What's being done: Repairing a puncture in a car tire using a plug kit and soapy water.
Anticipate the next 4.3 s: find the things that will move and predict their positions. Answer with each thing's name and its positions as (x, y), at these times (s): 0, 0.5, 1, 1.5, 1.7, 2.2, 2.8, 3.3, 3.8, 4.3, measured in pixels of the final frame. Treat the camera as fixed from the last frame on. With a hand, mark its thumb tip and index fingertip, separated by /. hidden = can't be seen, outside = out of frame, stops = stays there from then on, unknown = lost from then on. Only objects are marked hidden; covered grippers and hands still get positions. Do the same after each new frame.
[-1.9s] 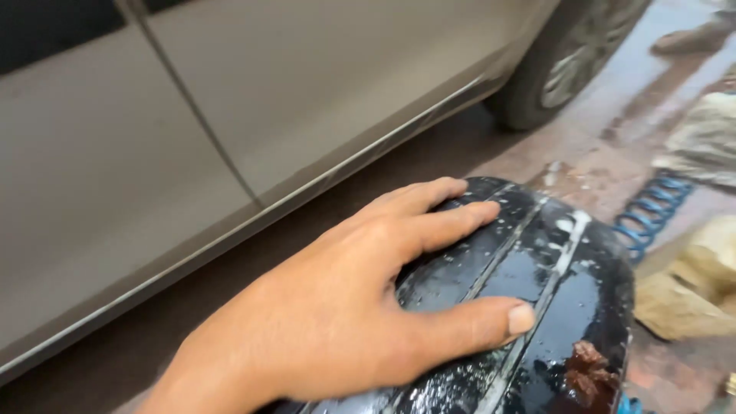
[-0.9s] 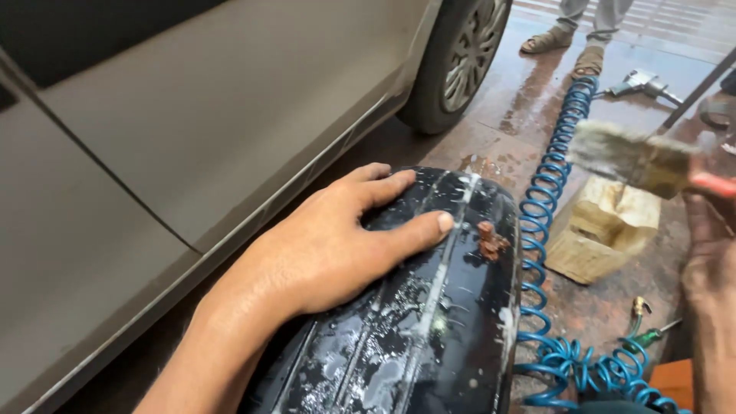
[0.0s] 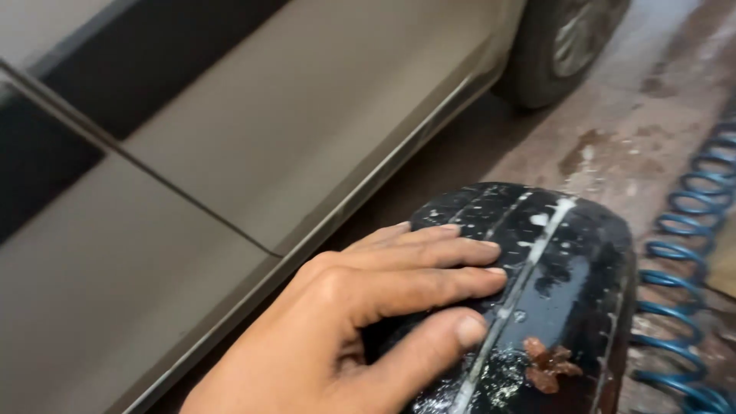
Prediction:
black car tire on a steel rim: (517, 310) (484, 341) (410, 364) (396, 374) (396, 376) (421, 382) (432, 363) (426, 359) (436, 339) (397, 379)
left hand: (480, 337)/(496, 282) (505, 326)/(491, 273) (460, 281)/(447, 232) (446, 275)/(438, 238) (446, 283)/(441, 243) (449, 289)/(450, 254) (469, 266)/(446, 244) (367, 212)/(380, 202) (348, 219)/(354, 211) (347, 256)/(365, 224)
right hand: (685, 293)/(694, 307) (734, 304)/(716, 294) (531, 311)/(530, 275) (502, 247)/(484, 223) (491, 295)/(463, 242) (488, 288)/(444, 272) (488, 235)/(466, 236) (451, 352)/(386, 243) (311, 366)/(272, 305) outside/(230, 371)

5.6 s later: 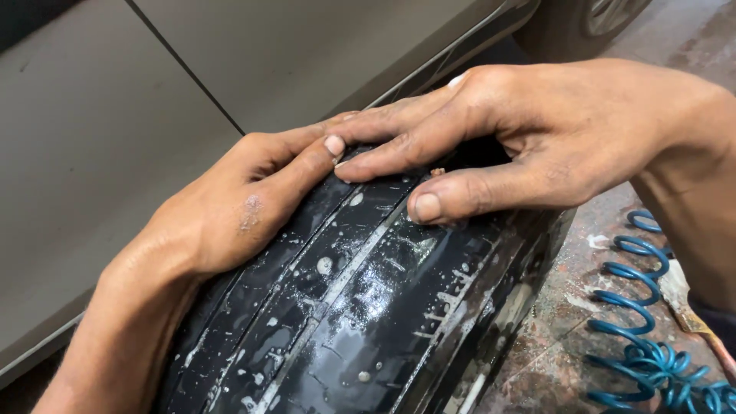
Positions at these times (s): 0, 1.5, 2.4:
black car tire on a steel rim: (368, 287) (359, 255) (353, 262)
left hand: (330, 145)/(353, 132) (339, 142)/(354, 117) (339, 140)/(352, 118)
right hand: (428, 222)/(350, 184) (503, 205)/(472, 211) (509, 196)/(491, 212)

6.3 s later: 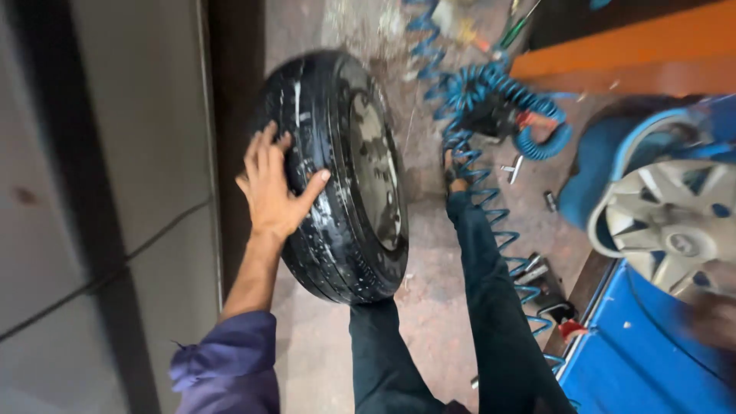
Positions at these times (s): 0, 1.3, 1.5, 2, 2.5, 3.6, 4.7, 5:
black car tire on a steel rim: (331, 178) (358, 149) (360, 146) (356, 147) (357, 155) (362, 156) (354, 155) (354, 158)
metal T-handle tire plug tool: hidden (414, 204) (421, 197) (383, 205) (386, 215) (413, 209) (418, 173) (379, 215)
left hand: (331, 178)/(291, 139) (367, 162)/(338, 128) (367, 160)/(340, 127) (363, 160)/(334, 130) (356, 168)/(332, 140) (360, 169)/(332, 147) (354, 171)/(335, 151) (355, 176)/(335, 155)

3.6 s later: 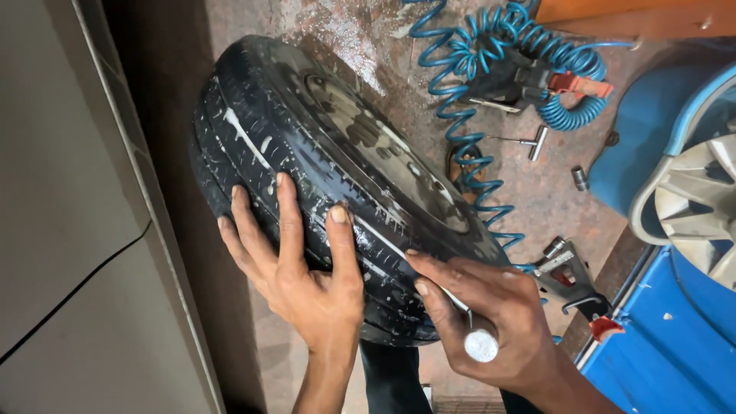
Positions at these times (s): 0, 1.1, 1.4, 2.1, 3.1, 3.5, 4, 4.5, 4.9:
black car tire on a steel rim: (343, 190) (328, 191) (329, 195) (347, 179) (325, 174) (311, 191) (298, 179) (268, 181) (251, 196)
metal T-handle tire plug tool: (443, 287) (444, 212) (382, 291) (468, 281) (439, 269) (492, 221) (444, 176) (395, 186) (375, 217)
left hand: (342, 213)/(288, 178) (331, 220)/(294, 187) (333, 226)/(296, 192) (364, 240)/(364, 219) (357, 236)/(354, 214) (368, 248)/(364, 227) (357, 214)/(348, 194) (281, 165)/(274, 150) (279, 167)/(270, 154)
right hand: (425, 288)/(413, 252) (437, 241)/(421, 224) (395, 329)/(386, 269) (459, 284)/(450, 254) (432, 276)/(419, 245) (461, 229)/(462, 191) (436, 181)/(440, 154) (389, 187)/(389, 165) (374, 219)/(363, 198)

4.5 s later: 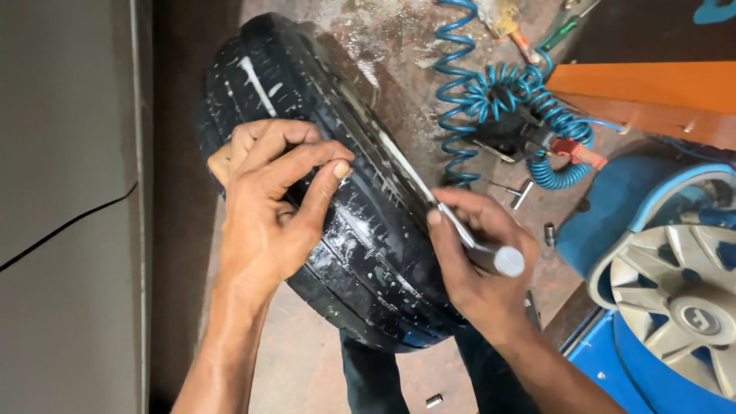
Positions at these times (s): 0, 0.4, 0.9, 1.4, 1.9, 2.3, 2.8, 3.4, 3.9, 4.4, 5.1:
black car tire on a steel rim: (331, 184) (310, 194) (302, 205) (297, 218) (278, 224) (274, 243) (278, 232) (293, 255) (311, 271) (301, 269) (312, 267)
metal T-handle tire plug tool: (446, 215) (428, 242) (414, 247) (400, 243) (414, 221) (413, 165) (395, 163) (427, 239) (426, 227) (469, 356) (431, 357)
left hand: (348, 171)/(346, 154) (347, 172)/(342, 157) (335, 177)/(338, 161) (311, 181)/(314, 169) (316, 191)/(319, 175) (319, 220)/(324, 203) (333, 230)/(339, 213) (351, 267)/(360, 255) (367, 294)/(380, 286) (321, 233)/(263, 194) (342, 224)/(277, 180)
right hand: (439, 214)/(444, 193) (424, 243)/(422, 221) (411, 252)/(406, 226) (396, 247)/(388, 226) (427, 239)/(404, 216) (413, 188)/(401, 169) (406, 178)/(395, 164) (453, 256)/(425, 233) (435, 255)/(420, 236) (465, 365)/(455, 342) (438, 360)/(428, 348)

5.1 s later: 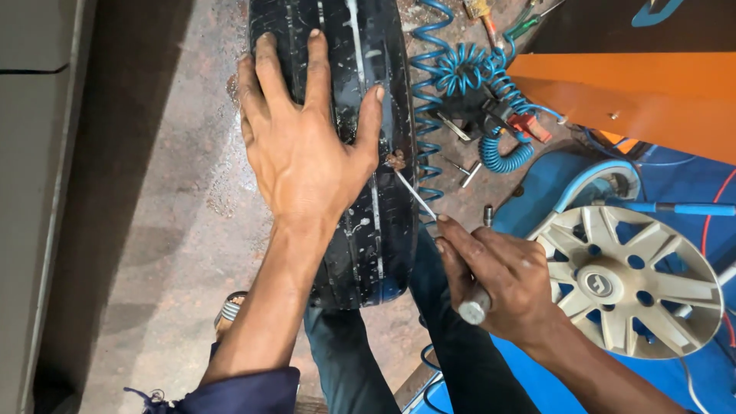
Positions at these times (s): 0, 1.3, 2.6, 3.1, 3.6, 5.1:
black car tire on a steel rim: (336, 144) (357, 131) (401, 144) (387, 197) (402, 209) (396, 186)
metal T-handle tire plug tool: (446, 236) (458, 222) (450, 206) (446, 226) (458, 233) (506, 187)
left hand: (376, 99)/(318, 37) (389, 82)/(359, 16) (437, 149)/(447, 140) (425, 177)/(432, 167) (433, 174)/(433, 167) (434, 160)/(440, 151)
right hand: (448, 244)/(449, 221) (457, 228)/(460, 202) (442, 213)/(460, 204) (441, 228)/(460, 221) (452, 227)/(464, 222) (492, 186)/(489, 179)

